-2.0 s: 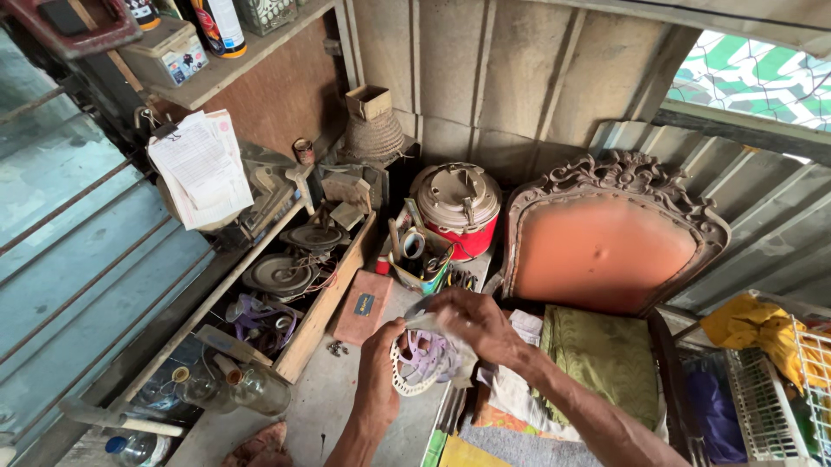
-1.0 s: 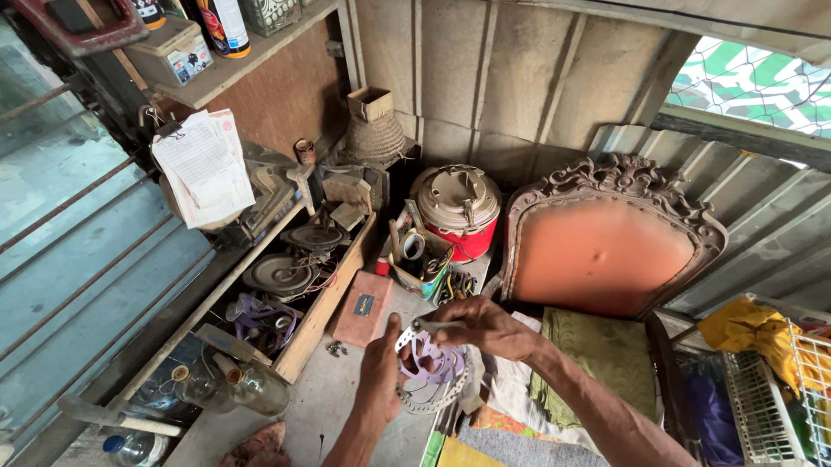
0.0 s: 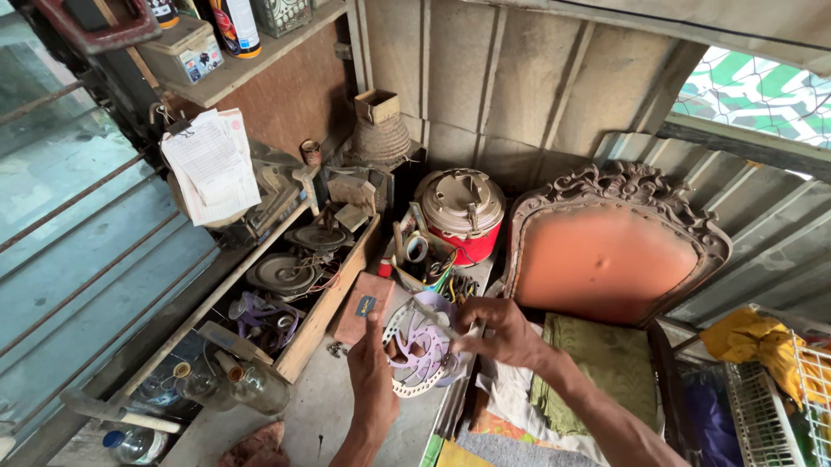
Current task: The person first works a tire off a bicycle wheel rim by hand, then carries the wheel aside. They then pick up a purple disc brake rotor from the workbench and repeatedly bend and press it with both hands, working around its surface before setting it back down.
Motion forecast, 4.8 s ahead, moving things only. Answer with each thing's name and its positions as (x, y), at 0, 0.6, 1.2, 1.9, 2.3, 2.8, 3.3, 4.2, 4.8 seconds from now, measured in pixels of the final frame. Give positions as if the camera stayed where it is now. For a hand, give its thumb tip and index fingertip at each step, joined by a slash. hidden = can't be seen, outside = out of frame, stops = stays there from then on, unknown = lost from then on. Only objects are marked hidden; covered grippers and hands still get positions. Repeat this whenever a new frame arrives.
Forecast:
purple disc brake rotor with bare metal rim: (415, 355) (402, 338) (426, 350) (430, 361) (421, 348) (407, 338) (396, 316) (402, 324) (430, 344)
strip of translucent masking tape: (448, 331) (443, 312) (446, 325) (422, 322) (422, 304) (426, 299) (462, 321) (459, 329) (460, 348)
left hand: (370, 317)/(394, 346) (380, 319)/(387, 347) (419, 328)/(419, 304) (396, 311)/(422, 313) (387, 303)/(415, 312) (393, 307)/(411, 298) (456, 350)/(429, 313) (453, 375)/(437, 341) (440, 354)/(440, 334)
right hand: (458, 349)/(465, 335) (465, 305)/(460, 299) (434, 322)/(428, 317) (427, 334)/(432, 337) (436, 316)/(437, 315) (438, 324)/(435, 321) (484, 293)/(466, 292) (460, 330)/(454, 319) (466, 322)/(466, 322)

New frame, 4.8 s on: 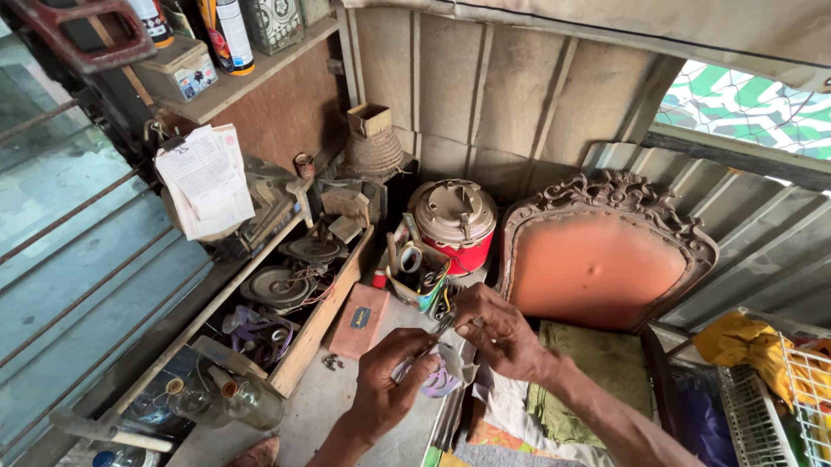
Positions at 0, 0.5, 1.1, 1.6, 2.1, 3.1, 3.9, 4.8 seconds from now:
purple disc brake rotor with bare metal rim: (423, 350) (422, 364) (431, 369) (433, 379) (437, 373) (430, 366) (433, 366) (437, 370)
strip of translucent masking tape: (453, 354) (462, 351) (461, 318) (475, 337) (474, 324) (466, 366) (463, 315) (460, 313)
left hand: (433, 361)/(433, 341) (402, 327)/(421, 340) (419, 329)/(437, 341) (427, 338)/(441, 355) (411, 329)/(433, 341) (418, 335)/(433, 350) (416, 329)/(436, 338) (426, 332)/(436, 348)
right hand: (459, 328)/(458, 328) (436, 372)/(459, 306) (450, 318)/(446, 317) (461, 325)/(461, 332) (472, 313)/(468, 319) (451, 326)/(447, 309) (458, 320)/(454, 307) (461, 334)/(460, 321)

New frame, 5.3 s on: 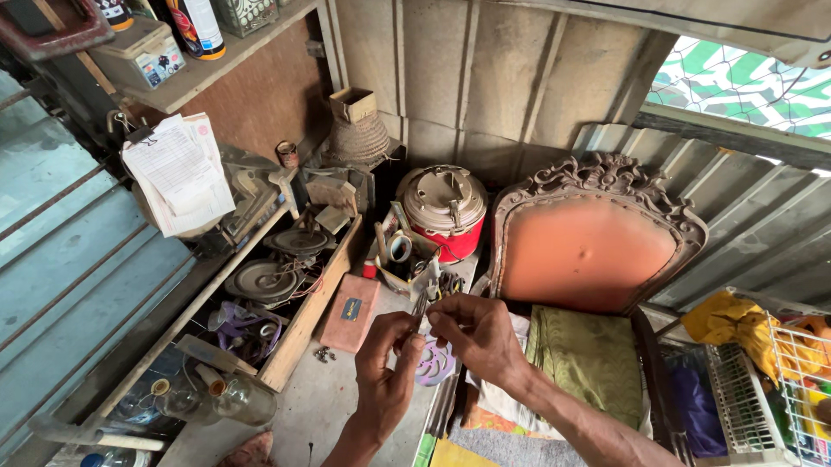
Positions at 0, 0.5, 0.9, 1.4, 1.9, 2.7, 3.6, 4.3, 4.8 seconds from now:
purple disc brake rotor with bare metal rim: (417, 322) (415, 317) (422, 322) (422, 343) (427, 351) stops
strip of translucent masking tape: (427, 285) (431, 281) (446, 283) (440, 304) hidden hidden hidden hidden hidden
left hand: (420, 339)/(418, 329) (421, 344)/(417, 327) (438, 355)/(430, 336) (401, 330)/(424, 330) (404, 331)/(424, 329) (402, 330)/(425, 327) (405, 327)/(429, 321) (417, 334)/(432, 329) (414, 333)/(435, 330)
right hand: (436, 320)/(431, 318) (430, 317)/(427, 321) (445, 316)/(449, 328) (440, 316)/(442, 304) (437, 315)/(435, 300) (436, 315)/(443, 303) stops

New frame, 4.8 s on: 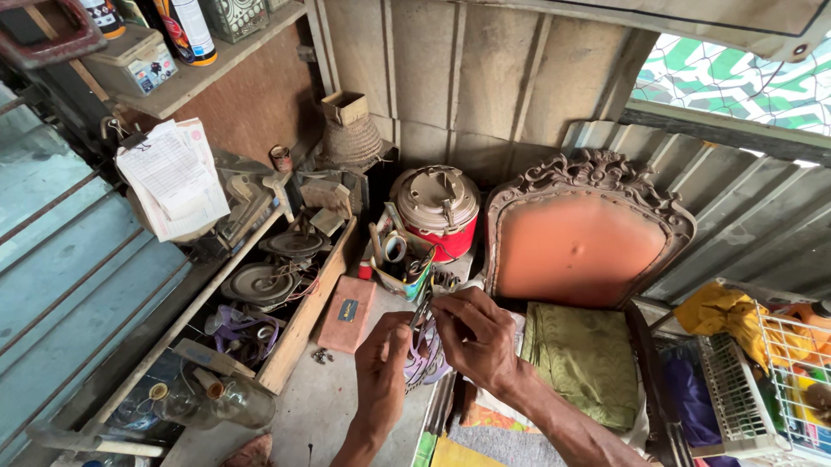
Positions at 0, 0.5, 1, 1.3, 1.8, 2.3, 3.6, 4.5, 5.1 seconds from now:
purple disc brake rotor with bare metal rim: (419, 342) (422, 341) (423, 344) (423, 341) (427, 333) (429, 346) (413, 344) (410, 351) (369, 343)
strip of translucent masking tape: hidden hidden hidden hidden hidden hidden (450, 299) (423, 319) (412, 301)
left hand: (404, 328)/(424, 325) (413, 335)/(422, 331) (414, 334)/(426, 335) (410, 333)/(423, 332) (424, 342)/(426, 338) (419, 336)/(429, 342) (371, 316)/(394, 315) (380, 343)/(398, 343) (313, 331)/(342, 339)
right hand: (437, 309)/(437, 299) (434, 316)/(434, 306) (442, 320)/(444, 312) (440, 315)/(439, 305) (442, 316)/(445, 311) (443, 318)/(448, 313) (437, 337)/(435, 338) (424, 338)/(425, 347) (449, 312)/(440, 302)

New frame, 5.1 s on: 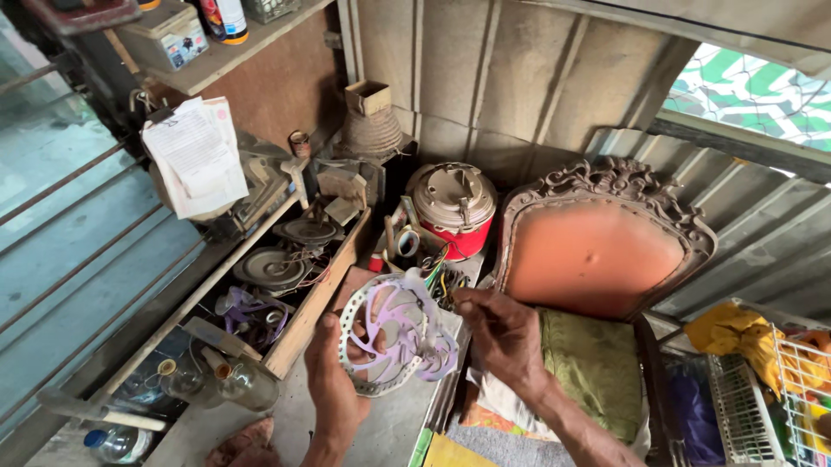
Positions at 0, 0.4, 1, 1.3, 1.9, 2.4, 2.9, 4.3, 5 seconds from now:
purple disc brake rotor with bare metal rim: (383, 335) (369, 355) (367, 350) (356, 339) (358, 341) (364, 329) (375, 297) (415, 331) (394, 397)
strip of translucent masking tape: (428, 296) (415, 308) (382, 327) (391, 358) (434, 321) (430, 340) (398, 356) (499, 371) hidden
left hand: (328, 319)/(357, 329) (314, 335)/(339, 346) (323, 344)/(347, 341) (289, 337)/(320, 330) (282, 328)/(322, 336) (291, 312)/(333, 313) (311, 296)/(348, 285) (372, 301)/(402, 313) (403, 337)/(413, 347)
right hand: (466, 310)/(457, 299) (429, 319)/(428, 291) (382, 351)/(381, 346) (395, 379)/(392, 374) (440, 335)/(447, 311) (432, 327)/(429, 319) (420, 359)/(414, 353) (505, 376)/(522, 376) (553, 416)/(558, 403)

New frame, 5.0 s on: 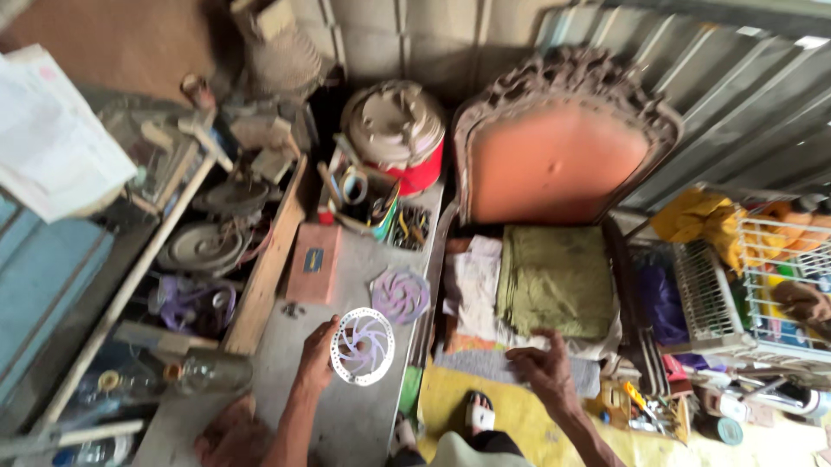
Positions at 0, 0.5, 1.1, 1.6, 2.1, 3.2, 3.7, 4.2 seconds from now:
purple disc brake rotor with bare metal rim: (362, 346) (343, 370) (341, 368) (341, 368) (341, 368) (341, 368) hidden hidden
left hand: (342, 299)/(357, 305) (324, 309)/(336, 325) (367, 319)/(386, 336) (375, 310)/(407, 289) (337, 318)/(360, 309) (382, 323)/(385, 318) unknown
right hand: (512, 345)/(516, 331) (498, 352)/(497, 361) (425, 346)/(433, 364) (364, 335)/(368, 299) (348, 338)/(341, 314) (412, 259)/(409, 256) (560, 311)/(552, 311) (657, 444)/(656, 441)

